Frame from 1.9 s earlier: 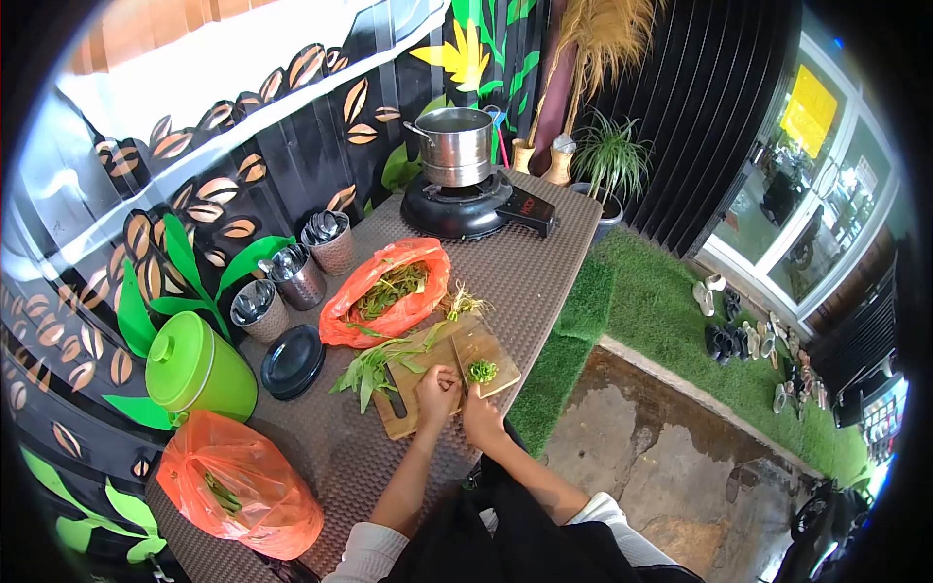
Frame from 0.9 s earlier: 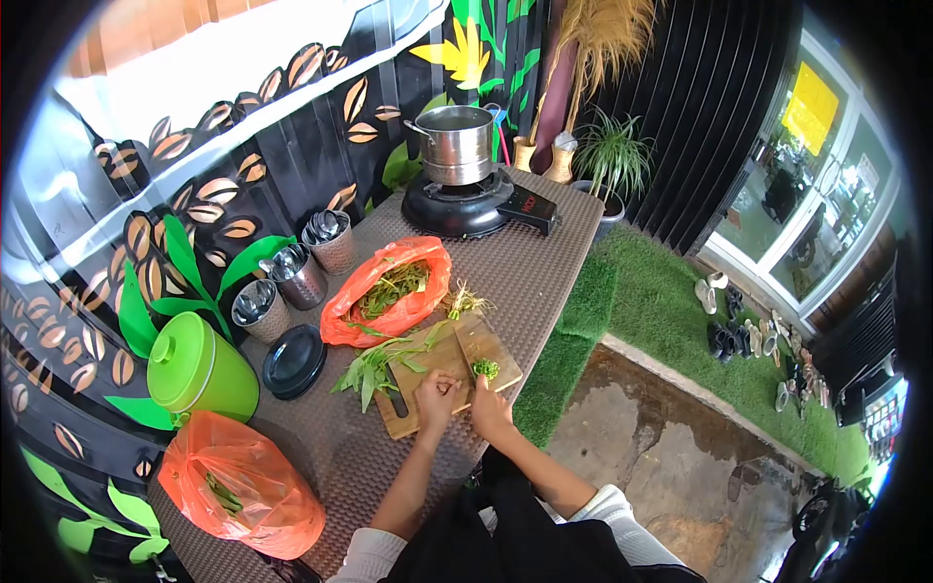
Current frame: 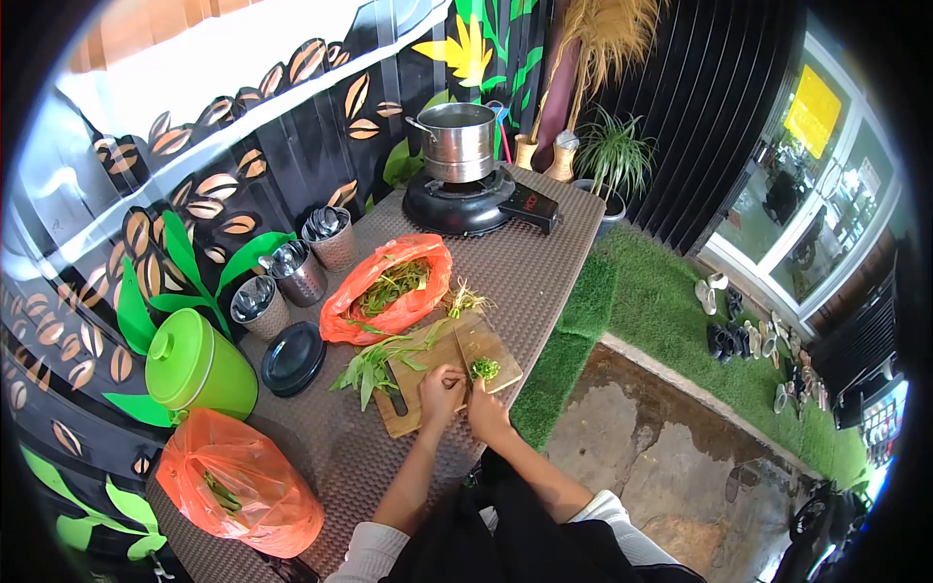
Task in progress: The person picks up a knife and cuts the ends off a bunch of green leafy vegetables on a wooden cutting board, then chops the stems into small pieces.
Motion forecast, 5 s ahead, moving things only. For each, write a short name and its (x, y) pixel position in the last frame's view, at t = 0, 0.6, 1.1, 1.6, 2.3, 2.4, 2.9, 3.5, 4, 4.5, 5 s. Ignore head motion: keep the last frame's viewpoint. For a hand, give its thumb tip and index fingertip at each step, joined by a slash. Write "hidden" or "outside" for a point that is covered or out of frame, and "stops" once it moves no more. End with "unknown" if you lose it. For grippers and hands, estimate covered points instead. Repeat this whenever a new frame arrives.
green leafy vegetable stalk: hidden hidden hidden (386, 370) (393, 389) stops
left hand: (464, 376)/(459, 369) (461, 378)/(458, 373) (460, 378)/(455, 372) (429, 353)/(426, 343) (439, 366)/(438, 361) (439, 366)/(439, 362) (441, 372)/(446, 362) (452, 379)/(451, 372) (449, 367)/(452, 362) (456, 366)/(460, 363) (461, 366)/(468, 361)
right hand: (469, 392)/(481, 384) (468, 387)/(478, 380) (470, 397)/(481, 384) (474, 393)/(488, 377) (474, 393)/(486, 380) (474, 393)/(487, 379) (475, 391)/(487, 379) (468, 395)/(481, 388) (477, 375)/(488, 367) (484, 383)/(480, 371) (491, 382)/(483, 370)

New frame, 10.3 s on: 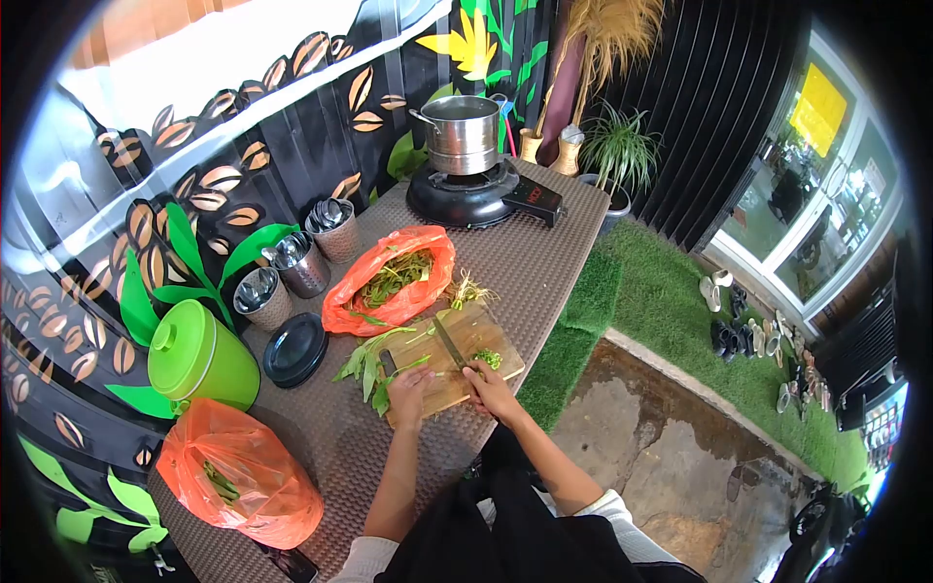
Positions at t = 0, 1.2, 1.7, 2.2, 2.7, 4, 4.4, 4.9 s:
kitchen knife: (452, 348) (465, 360) (470, 355) (465, 356) stops
left hand: (431, 370)/(430, 364) (455, 373)/(454, 371) (467, 374)/(468, 369) (464, 373)/(464, 368) (465, 375)/(463, 369) (459, 377)/(458, 370) stops
right hand: (467, 366)/(465, 366) (479, 384)/(490, 384) (479, 380)/(491, 380) (476, 379)/(488, 380) (474, 376)/(486, 375) (467, 379)/(480, 379) stops

